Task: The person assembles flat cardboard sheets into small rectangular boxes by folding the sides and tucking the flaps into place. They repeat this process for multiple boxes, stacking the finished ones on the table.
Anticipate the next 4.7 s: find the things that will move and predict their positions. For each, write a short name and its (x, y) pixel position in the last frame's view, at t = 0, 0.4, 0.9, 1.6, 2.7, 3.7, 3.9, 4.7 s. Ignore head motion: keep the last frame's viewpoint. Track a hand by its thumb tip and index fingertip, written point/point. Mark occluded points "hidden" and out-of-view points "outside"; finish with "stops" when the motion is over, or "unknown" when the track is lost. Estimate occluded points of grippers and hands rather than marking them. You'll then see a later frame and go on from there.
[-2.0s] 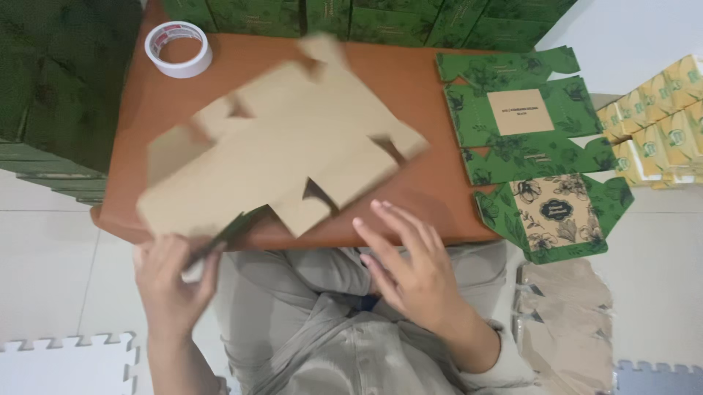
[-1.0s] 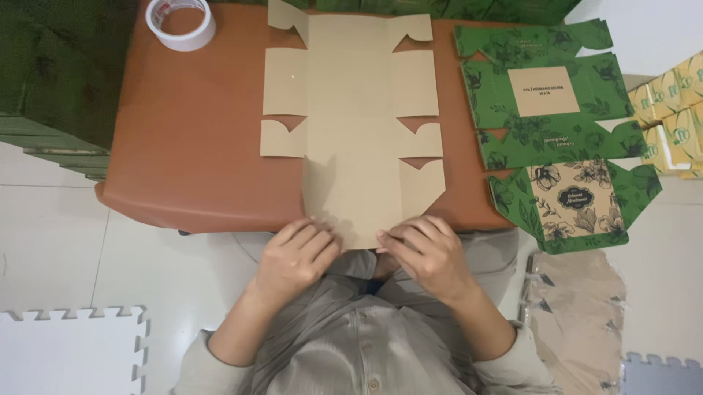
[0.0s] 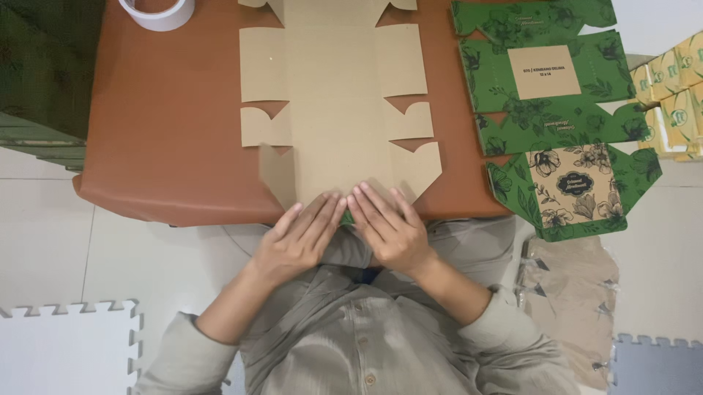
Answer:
green and brown cardboard box blank: (342, 110) (343, 108) (351, 122) (353, 99) (352, 95) (351, 97) (350, 114) (327, 153)
left hand: (334, 223)/(346, 203) (316, 223)/(333, 197) (317, 227)/(324, 217) (291, 132)/(273, 123) (302, 163)/(314, 142) (310, 171)/(238, 92) (284, 191)/(274, 161) (181, 181)/(149, 150)
right hand: (352, 218)/(346, 199) (374, 220)/(363, 203) (397, 227)/(394, 218) (398, 106)/(403, 111) (353, 206)/(369, 160) (390, 131)/(396, 82) (399, 209)/(384, 202) (375, 261)/(362, 237)

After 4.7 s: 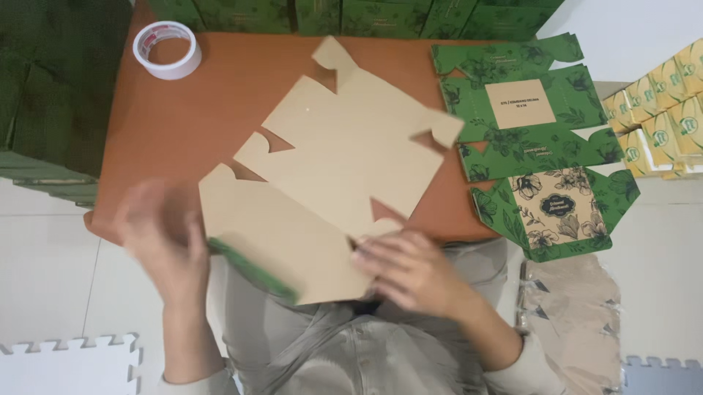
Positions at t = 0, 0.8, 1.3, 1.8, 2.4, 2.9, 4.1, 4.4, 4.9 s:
green and brown cardboard box blank: (322, 181) (336, 153) (334, 165) (333, 150) (334, 143) (331, 142) (336, 153) stops
left hand: (187, 211)/(159, 183) (182, 197)/(138, 200) (288, 259)/(299, 257) (273, 243)/(239, 214) (342, 258)/(338, 222) (314, 255)/(316, 195) (281, 180)/(235, 148) (312, 198)/(316, 183) (293, 194)/(311, 180)
right hand: (370, 283)/(356, 259) (469, 216)/(477, 211) (361, 293)/(347, 235) (374, 214)/(374, 200) (327, 256)/(324, 211) (366, 250)/(362, 193) (372, 154)/(364, 128) (332, 214)/(341, 173) (326, 230)/(326, 200)

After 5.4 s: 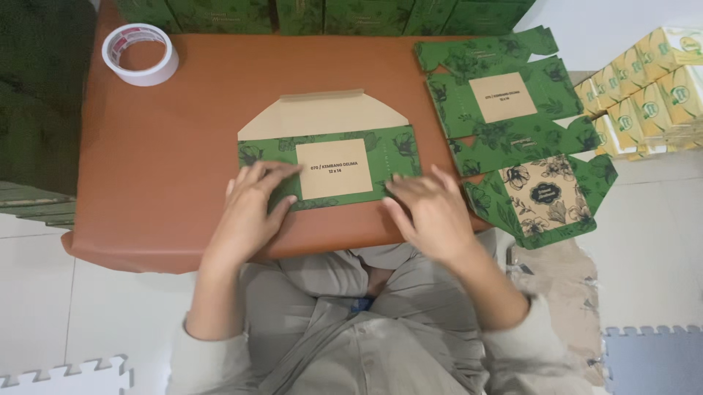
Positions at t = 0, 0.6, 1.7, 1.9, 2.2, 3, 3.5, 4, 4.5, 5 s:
green and brown cardboard box blank: (328, 154) (302, 152) (331, 164) (331, 158) (330, 155) (327, 158) stops
left hand: (292, 200)/(302, 171) (278, 252)/(287, 241) (325, 215)/(321, 212) (327, 203)/(319, 208) (336, 211)/(338, 210) (360, 209)/(362, 211) (358, 212)/(357, 216) (364, 217)/(369, 216) stops
right hand: (385, 202)/(385, 184) (367, 172)/(364, 170) (414, 243)/(417, 227) (433, 239)/(421, 232) (403, 222)/(409, 219) (376, 219)/(387, 221) (394, 209)/(404, 214) (387, 214)/(401, 214) (393, 222)/(396, 215) (408, 223)/(421, 227)

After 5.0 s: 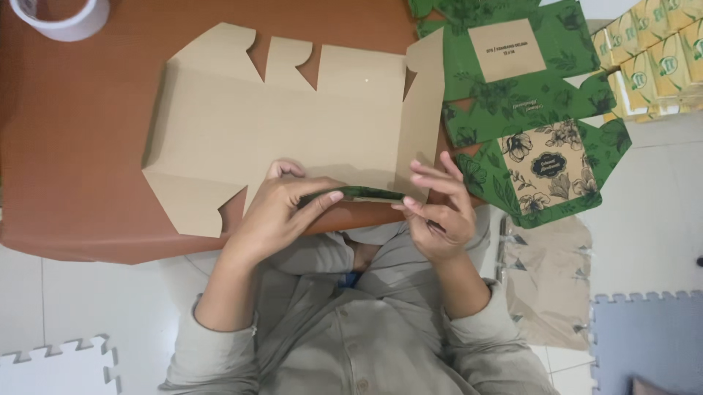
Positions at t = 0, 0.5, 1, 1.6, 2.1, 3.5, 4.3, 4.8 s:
green and brown cardboard box blank: (294, 129) (293, 128) (290, 130) (289, 129) (278, 121) (245, 126) (256, 125) (257, 125)
left hand: (337, 197)/(349, 195) (337, 196)/(349, 195) (341, 196)/(355, 197) (341, 205)/(353, 206) (162, 196)/(217, 142) (203, 215)/(197, 229) (222, 209)/(215, 214) (214, 202)/(208, 212)
right hand: (391, 202)/(405, 206) (388, 194)/(393, 196) (383, 196)/(384, 197) (368, 219)/(367, 197) (368, 216)/(367, 212) (276, 192)/(275, 197) (246, 190)/(246, 193) (249, 189)/(251, 194)

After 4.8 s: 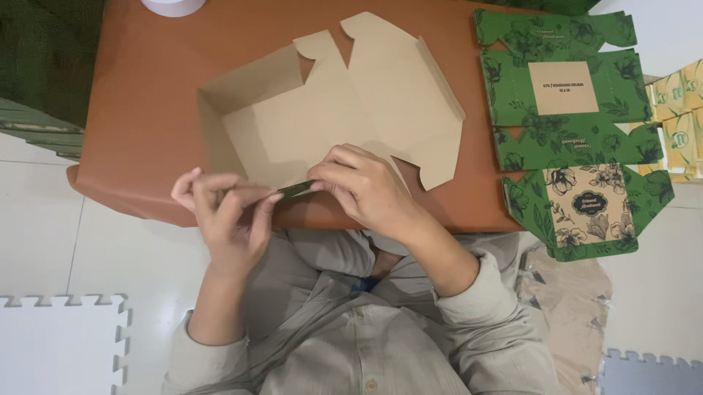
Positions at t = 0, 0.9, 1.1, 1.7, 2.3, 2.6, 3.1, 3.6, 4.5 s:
green and brown cardboard box blank: (330, 121) (342, 117) (341, 117) (341, 115) (341, 114) (342, 133) (339, 109) (317, 97) (325, 90)
left hand: (275, 185)/(269, 193) (287, 179)/(292, 181) (290, 173)/(296, 169) (287, 177)/(294, 174) (294, 183)/(293, 177) (277, 189)/(273, 192) (309, 190)/(306, 191) (327, 179)/(326, 180) (331, 179)/(330, 180)
right hand: (311, 178)/(311, 183) (310, 167)/(305, 178) (311, 166)/(303, 176) (329, 169)/(327, 177) (342, 190)/(348, 137) (388, 235)/(397, 179) (398, 202)/(416, 168) (374, 184)/(349, 176) (365, 164)/(359, 173)

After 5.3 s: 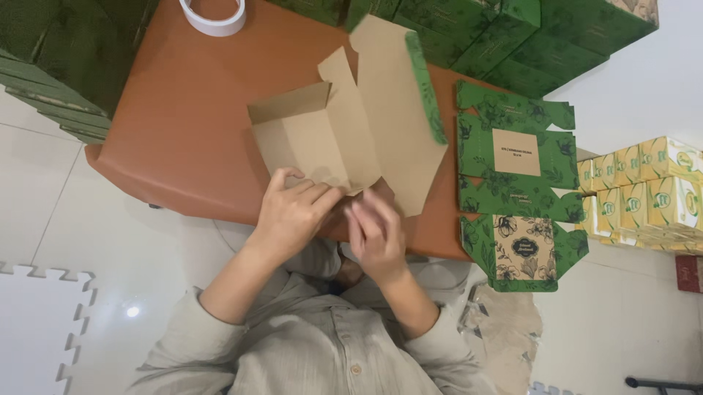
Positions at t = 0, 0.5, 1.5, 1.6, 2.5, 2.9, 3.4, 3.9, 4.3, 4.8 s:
green and brown cardboard box blank: (346, 129) (357, 139) (354, 138) (354, 136) (317, 135) (318, 136) (328, 132) (347, 137) (342, 132) (325, 121)
left hand: (336, 192)/(336, 198) (328, 196)/(325, 203) (317, 191)/(318, 193) (316, 189)/(317, 192) (312, 193)/(308, 205) (288, 189)/(300, 182) (319, 199)/(315, 204) (325, 244)/(336, 231) (296, 187)/(306, 171) (296, 169)/(290, 177)
right hand: (348, 208)/(355, 199) (358, 202)/(357, 189) (345, 192)/(351, 193) (347, 193)/(349, 196) (341, 204)/(323, 192) (335, 200)/(335, 198) (414, 204)/(433, 188) (370, 199)/(369, 194) (372, 195)/(377, 203) (347, 193)/(354, 182)

